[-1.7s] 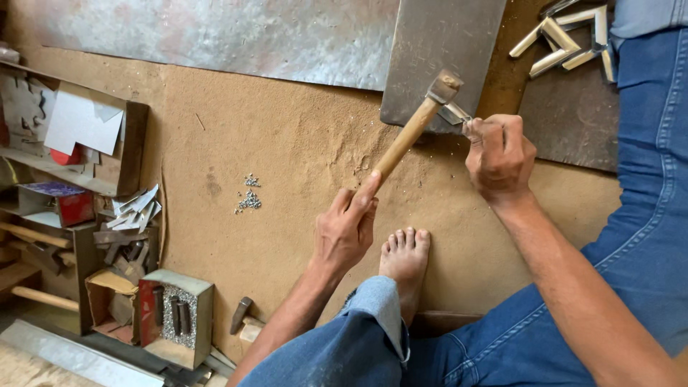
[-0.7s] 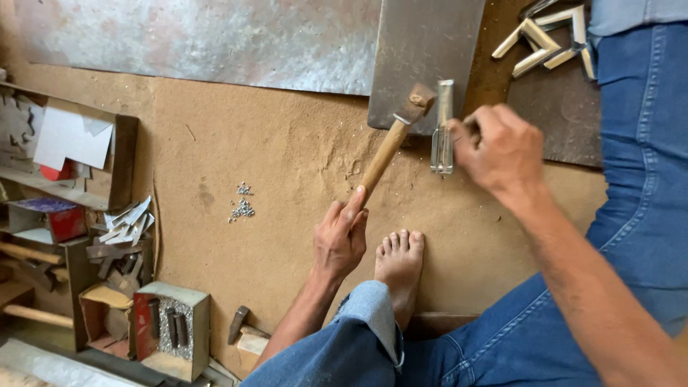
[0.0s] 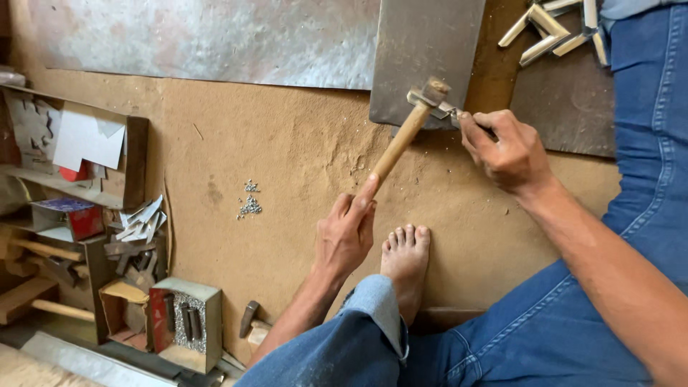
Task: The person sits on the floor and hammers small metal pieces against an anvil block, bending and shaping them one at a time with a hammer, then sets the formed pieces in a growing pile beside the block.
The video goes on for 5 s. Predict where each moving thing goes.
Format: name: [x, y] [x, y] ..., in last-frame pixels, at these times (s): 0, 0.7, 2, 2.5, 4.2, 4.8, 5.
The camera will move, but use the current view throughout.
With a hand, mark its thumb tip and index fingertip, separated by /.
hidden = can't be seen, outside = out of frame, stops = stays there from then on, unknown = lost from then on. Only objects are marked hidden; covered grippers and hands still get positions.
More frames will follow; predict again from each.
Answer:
wooden-handled hammer: [400, 143] [412, 148] [347, 214] [353, 204] [370, 144] [371, 146] [369, 152]
small notched metal channel piece: [451, 113] [456, 108] [421, 145] [434, 126] outside hidden hidden
left hand: [373, 205]/[374, 177] [382, 204]/[386, 181] [414, 168]/[417, 165] [366, 214]/[348, 199] [359, 206]/[352, 176] [362, 209]/[354, 177] [358, 217]/[349, 185]
right hand: [466, 129]/[463, 117] [465, 128]/[472, 116] [427, 177]/[433, 142] [420, 155]/[419, 108] [527, 6]/outside outside [466, 91]/[464, 80]

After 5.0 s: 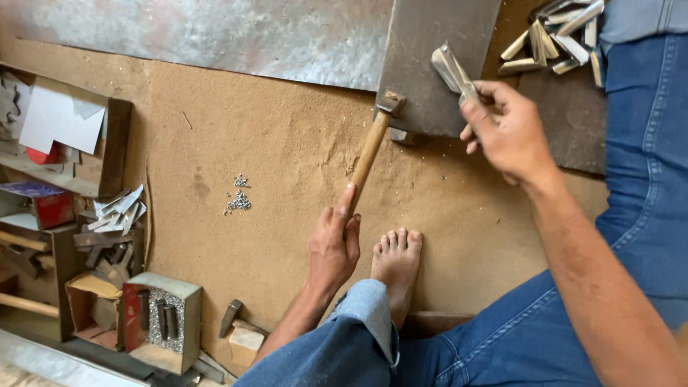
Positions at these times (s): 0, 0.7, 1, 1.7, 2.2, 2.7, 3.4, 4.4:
wooden-handled hammer: [368, 154] [411, 142] [399, 134] [397, 127] [369, 141] [404, 139] [410, 137] [340, 220]
small notched metal channel piece: [464, 88] [458, 103] [464, 107] [461, 107] [444, 116] [460, 106] [460, 98] [429, 211]
left hand: [354, 219]/[347, 186] [374, 197]/[378, 170] [368, 195]/[367, 171] [372, 185]/[368, 157] [356, 202]/[350, 174] [373, 197]/[373, 167] [379, 194]/[382, 172] [417, 228]/[402, 217]
right hand: [471, 100]/[468, 89] [465, 118]/[477, 119] [468, 111]/[476, 116] [468, 110]/[473, 117] [477, 94]/[451, 88] [475, 127]/[475, 115] [471, 119]/[478, 105] [427, 190]/[428, 190]

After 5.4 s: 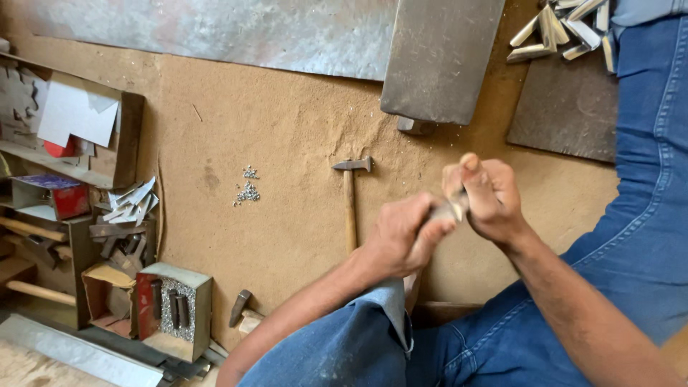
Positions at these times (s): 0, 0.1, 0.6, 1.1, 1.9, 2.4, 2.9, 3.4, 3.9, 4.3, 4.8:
wooden-handled hammer: [350, 210] [350, 210] [352, 199] [383, 181] [376, 139] [377, 147] [413, 147] [404, 134] [410, 133] [400, 144] [397, 147]
small notched metal channel piece: [454, 209] [443, 172] [454, 109] [448, 107] [547, 37] hidden hidden hidden hidden hidden hidden
left hand: [452, 222]/[446, 209] [436, 188]/[444, 181] [368, 184]/[344, 160] [342, 249]/[333, 215] [357, 212]/[351, 181] [361, 214]/[345, 186] [366, 215]/[368, 191] [367, 199]/[365, 173] [371, 196]/[368, 173] [369, 209]/[365, 186] [373, 212]/[371, 184]
right hand: [470, 155]/[464, 199] [455, 164]/[438, 146] [439, 138]/[442, 85] [439, 146]/[433, 101] [484, 62]/[566, 4] unknown

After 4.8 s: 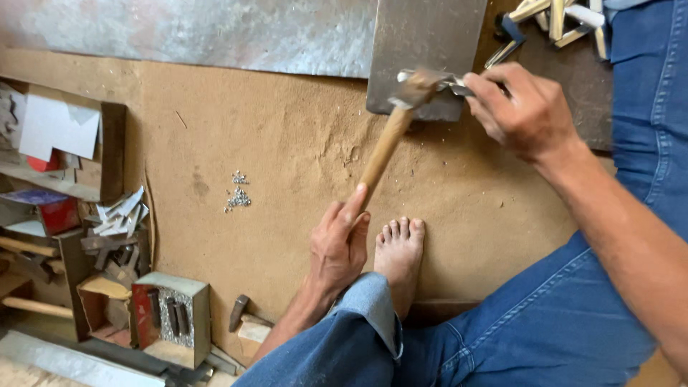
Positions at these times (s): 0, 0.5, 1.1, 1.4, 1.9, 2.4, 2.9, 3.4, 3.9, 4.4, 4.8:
wooden-handled hammer: [385, 148] [387, 123] [411, 137] [356, 203] [343, 220] [343, 220] [343, 220] [340, 205] [361, 128] [366, 140] [366, 150]
small notched metal channel piece: [449, 84] [456, 99] [455, 98] [465, 104] [427, 199] [420, 136] [427, 116] [432, 86] [448, 76] hidden hidden
small notched metal channel piece: hidden hidden hidden hidden hidden hidden hidden hidden hidden outside [439, 58]
left hand: [365, 215]/[360, 188] [368, 186]/[364, 153] [375, 199]/[376, 176] [351, 242]/[346, 216] [414, 205]/[396, 194] [417, 149]/[427, 145] [391, 151]/[389, 137] [341, 252]/[329, 226] [352, 199]/[346, 165] [362, 197]/[358, 167] [364, 196]/[357, 163]
right hand: [467, 98]/[463, 79] [466, 119]/[469, 99] [464, 114]/[472, 103] [484, 115]/[473, 117] [445, 178]/[461, 192] [411, 182]/[415, 107] [407, 141]/[412, 98] [404, 120]/[451, 54] [419, 100]/[469, 48] outside [458, 66]/[463, 58]

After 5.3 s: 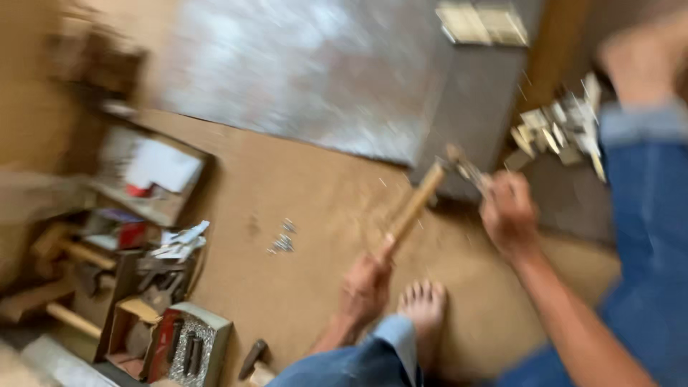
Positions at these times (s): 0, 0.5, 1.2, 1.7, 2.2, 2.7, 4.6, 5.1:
wooden-handled hammer: [414, 206] [424, 189] [433, 201] [412, 207] [427, 197] [434, 204] [304, 380] [304, 380]
left hand: [390, 265]/[391, 241] [394, 248]/[394, 221] [407, 247]/[407, 225] [398, 249]/[392, 228] [400, 258]/[402, 230] [400, 256]/[403, 229] [74, 113]/outside outside
right hand: [491, 192]/[489, 181] [483, 183]/[489, 183] [482, 180]/[488, 186] [489, 167]/[479, 152] [493, 197]/[494, 184] [488, 199]/[486, 184] unknown

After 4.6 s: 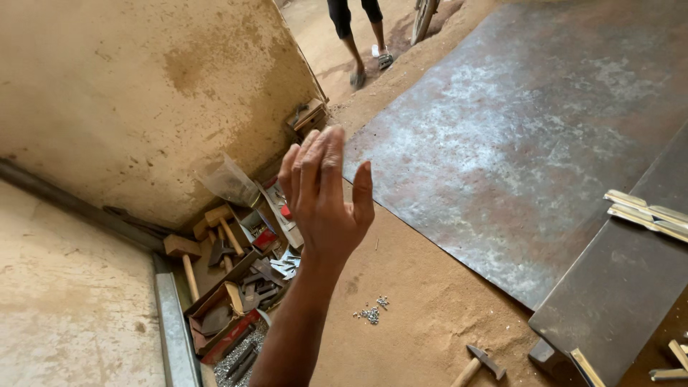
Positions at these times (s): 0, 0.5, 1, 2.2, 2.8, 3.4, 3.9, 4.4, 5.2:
wooden-handled hammer: [464, 376] [464, 376] [464, 376] [464, 376] [552, 326] [641, 274] [612, 276] [624, 263] outside
small notched metal channel piece: hidden [605, 372] outside [563, 361] [584, 362] [578, 345] [627, 357] hidden hidden
small notched metal channel piece: [648, 224] [648, 224] [648, 224] hidden hidden hidden hidden hidden [604, 354]
left hand: [369, 164]/[333, 130] [319, 236]/[368, 203] outside/[552, 385] [556, 364]/[568, 369] outside/[446, 379] [503, 367]/[514, 337] [490, 360]/[504, 332] [491, 371]/[504, 340] [508, 376]/[529, 349]

